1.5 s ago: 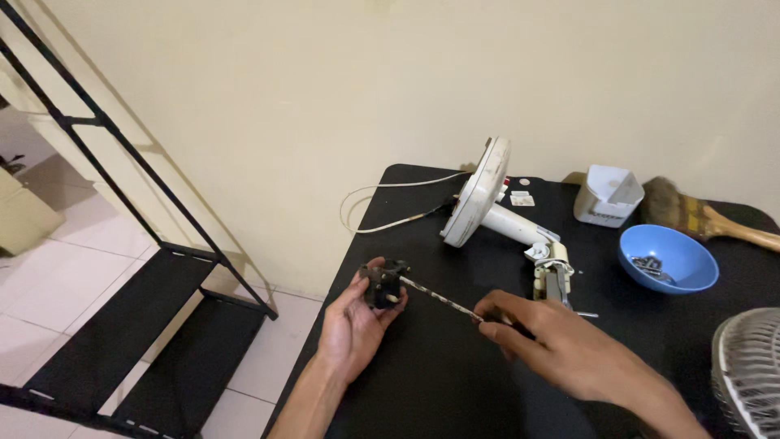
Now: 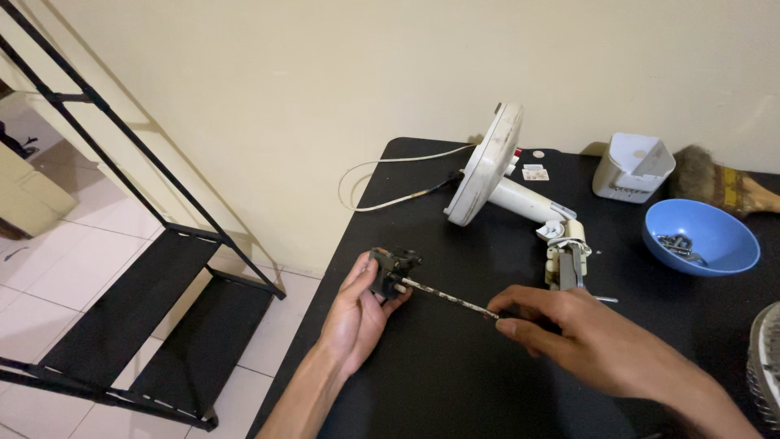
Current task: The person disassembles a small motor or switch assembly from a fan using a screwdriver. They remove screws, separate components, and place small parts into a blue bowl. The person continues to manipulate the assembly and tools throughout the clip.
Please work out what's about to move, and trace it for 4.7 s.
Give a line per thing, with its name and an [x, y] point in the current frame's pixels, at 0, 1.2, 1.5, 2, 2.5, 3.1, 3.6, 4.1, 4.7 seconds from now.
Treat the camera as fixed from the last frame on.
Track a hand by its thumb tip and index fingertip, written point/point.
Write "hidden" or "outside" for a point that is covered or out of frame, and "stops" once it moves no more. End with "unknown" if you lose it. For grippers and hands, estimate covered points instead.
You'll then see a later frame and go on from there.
dark gray fan gearbox assembly: [392, 272] [383, 272] [385, 270] [380, 269] [383, 266] [381, 268] [380, 269] [383, 268] [379, 258]
left hand: [372, 259]/[387, 259] [376, 263]/[387, 265] [392, 290]/[389, 262] [390, 284]/[380, 264] [390, 280]/[380, 260] [391, 279]/[374, 257] [393, 283]/[374, 258] [399, 284]/[376, 255] [394, 277]/[371, 240]
right hand: [503, 326]/[493, 313] [510, 332]/[498, 315] [488, 344]/[482, 304] [496, 330]/[483, 298] [511, 323]/[496, 310] [512, 323]/[496, 324] [500, 320]/[493, 326] [494, 326]/[485, 309] [494, 326]/[484, 300]

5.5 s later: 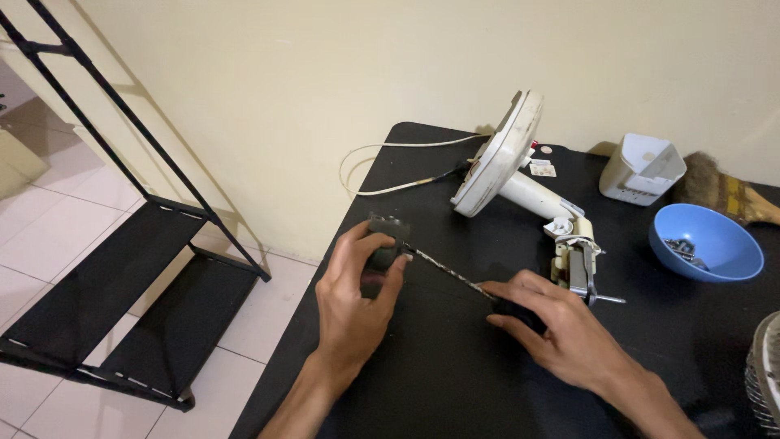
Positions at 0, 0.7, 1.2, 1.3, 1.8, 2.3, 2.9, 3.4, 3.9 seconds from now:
dark gray fan gearbox assembly: [385, 245] [381, 237] [380, 235] [379, 235] [378, 235] [374, 235] [371, 235] [375, 232] [377, 232]
screwdriver with red and black handle: [492, 299] [497, 293] [490, 291] [489, 292] [489, 290] [486, 287] [476, 296] [478, 302] [475, 304]
left hand: [404, 257]/[390, 237] [389, 254]/[388, 239] [386, 255]/[388, 239] [386, 255]/[385, 238] [386, 253]/[380, 236] [383, 246]/[378, 232] [376, 244]/[373, 229] [377, 243]/[375, 227] [382, 246]/[379, 230]
right hand: [495, 325]/[476, 284] [496, 321]/[478, 266] [502, 323]/[484, 278] [493, 326]/[481, 274] [493, 320]/[478, 271] [497, 318]/[479, 276] [491, 329]/[481, 289] [483, 333]/[487, 303] [476, 332]/[483, 304]

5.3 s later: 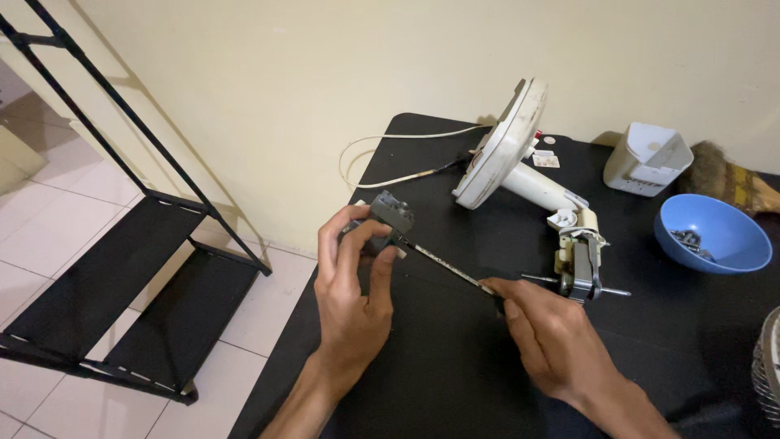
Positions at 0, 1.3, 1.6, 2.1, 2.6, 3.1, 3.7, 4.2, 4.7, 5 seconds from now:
dark gray fan gearbox assembly: [385, 223] [368, 219] stops
left hand: [391, 246]/[384, 229] [371, 237]/[367, 220] stops
right hand: [509, 304]/[490, 283] [502, 309]/[497, 281] [492, 315]/[505, 273] [496, 312]/[507, 274] [497, 310]/[505, 270] [498, 310]/[509, 276] [507, 314]/[515, 276] [506, 302]/[516, 268] [505, 309]/[518, 277] [516, 289]/[509, 282]

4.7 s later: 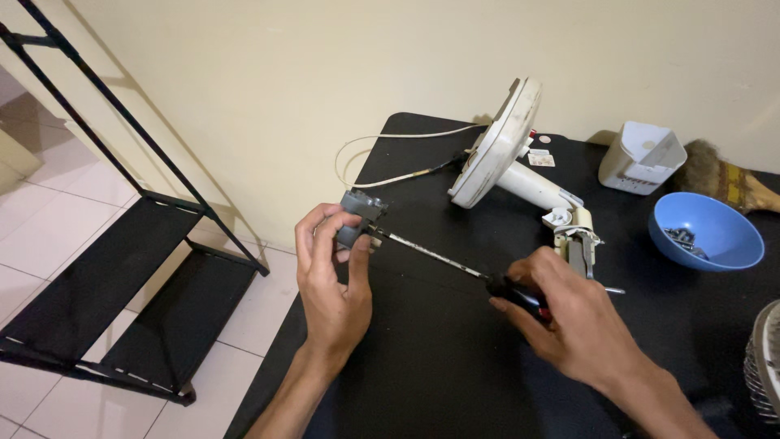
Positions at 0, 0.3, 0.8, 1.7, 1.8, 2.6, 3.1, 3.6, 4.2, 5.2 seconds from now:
dark gray fan gearbox assembly: [361, 219] [362, 219] [364, 221] [366, 224] [367, 226] [372, 229] [376, 234] [405, 252] [408, 256] [386, 242]
screwdriver with red and black handle: [485, 278] [489, 278] [491, 282] [488, 287] [486, 288] [495, 295] [520, 303] [524, 313] [541, 321] [532, 356]
small metal screw: hidden hidden hidden hidden hidden [388, 257] [410, 277] [414, 292] hidden [407, 302]
left hand: [363, 234]/[358, 216] [365, 234]/[360, 218] [370, 236]/[363, 219] [369, 238]/[363, 223] [369, 238]/[363, 221] [378, 244]/[372, 224] [380, 247]/[374, 228] [400, 254]/[397, 239] [406, 259]/[404, 243] [388, 251]/[385, 233]
right hand: [499, 306]/[512, 274] [510, 286]/[503, 280] [507, 293]/[505, 273] [492, 312]/[496, 273] [490, 316]/[489, 280] [498, 314]/[514, 282] [524, 320]/[542, 300] [530, 325]/[543, 315] [544, 334]/[563, 321] [451, 345]/[461, 306]

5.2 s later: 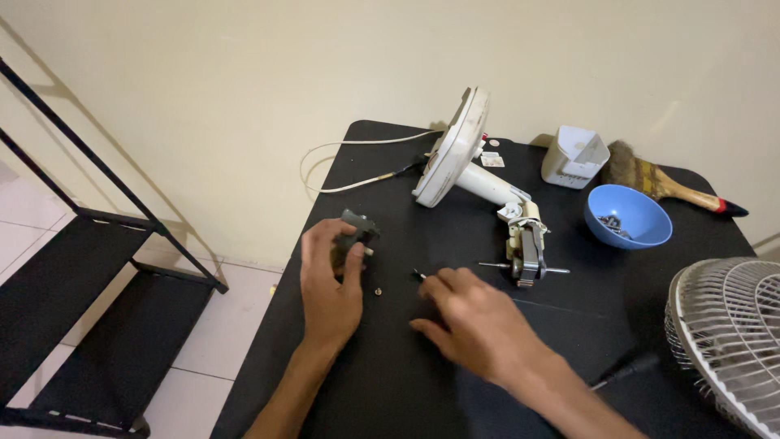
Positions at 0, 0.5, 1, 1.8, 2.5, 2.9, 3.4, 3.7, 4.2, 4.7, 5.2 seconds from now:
dark gray fan gearbox assembly: [356, 238] [364, 242] [405, 272] [416, 272] [389, 260] [416, 289] [442, 293] [504, 248] [503, 249] [503, 250] [513, 238]
screwdriver with red and black handle: [490, 321] [490, 321] [490, 321] [490, 321] [490, 321] [490, 321] [490, 321] [490, 321] [479, 329] [432, 298] [390, 266]
left hand: [358, 245]/[354, 229] [363, 246]/[359, 230] [397, 271]/[398, 253] [401, 265]/[404, 254] [363, 251]/[375, 241] [390, 263]/[409, 263] [390, 266]/[402, 257] [478, 350]/[486, 321] [532, 406]/[516, 345] [431, 346]/[428, 321] [375, 288]/[367, 262]
right hand: [419, 327]/[426, 292] [379, 298]/[378, 291] [550, 245]/[545, 238] [623, 217]/[631, 208] [486, 252]/[496, 224] [434, 337]/[415, 246] [444, 329]/[437, 259] [487, 285]/[511, 214] [484, 290]/[510, 220] [483, 289]/[511, 221] [511, 280]/[523, 217]

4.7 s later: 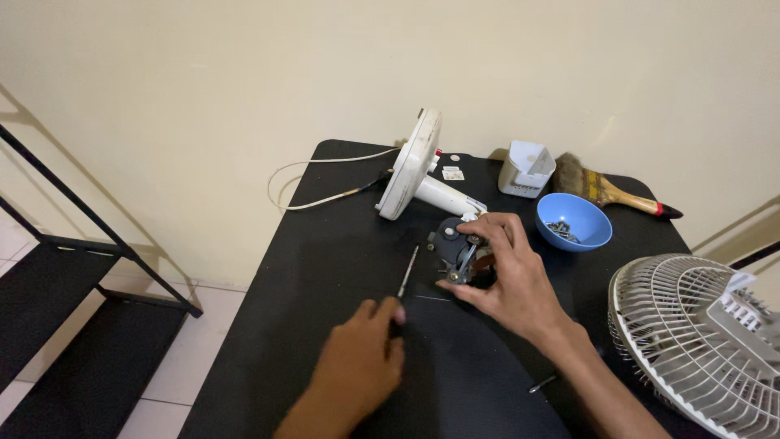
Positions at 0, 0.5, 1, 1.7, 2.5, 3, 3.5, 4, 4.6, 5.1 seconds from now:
dark gray fan gearbox assembly: [458, 251] [468, 240] [479, 237] [479, 238] [498, 239] [499, 240] [495, 242] [486, 247] [483, 245] [484, 239]
screwdriver with red and black handle: [399, 301] [354, 271] [374, 277] [373, 277] [378, 281] [379, 282] [378, 283] [378, 274] [372, 274] [372, 271]
left hand: [397, 346]/[394, 323] [339, 292]/[331, 267] [360, 303]/[352, 278] [358, 301]/[352, 278] [361, 304]/[355, 281] [361, 305]/[356, 284] [359, 307]/[357, 278] [360, 301]/[357, 273] [351, 293]/[343, 274] [358, 289]/[343, 264]
right hand: [443, 288]/[463, 224] [469, 280]/[474, 219] [480, 273]/[486, 220] [481, 274]/[485, 223] [465, 270]/[492, 225] [475, 275]/[493, 233] [479, 283]/[485, 238] [473, 281]/[475, 242] [474, 286]/[470, 245] [479, 279]/[475, 238]

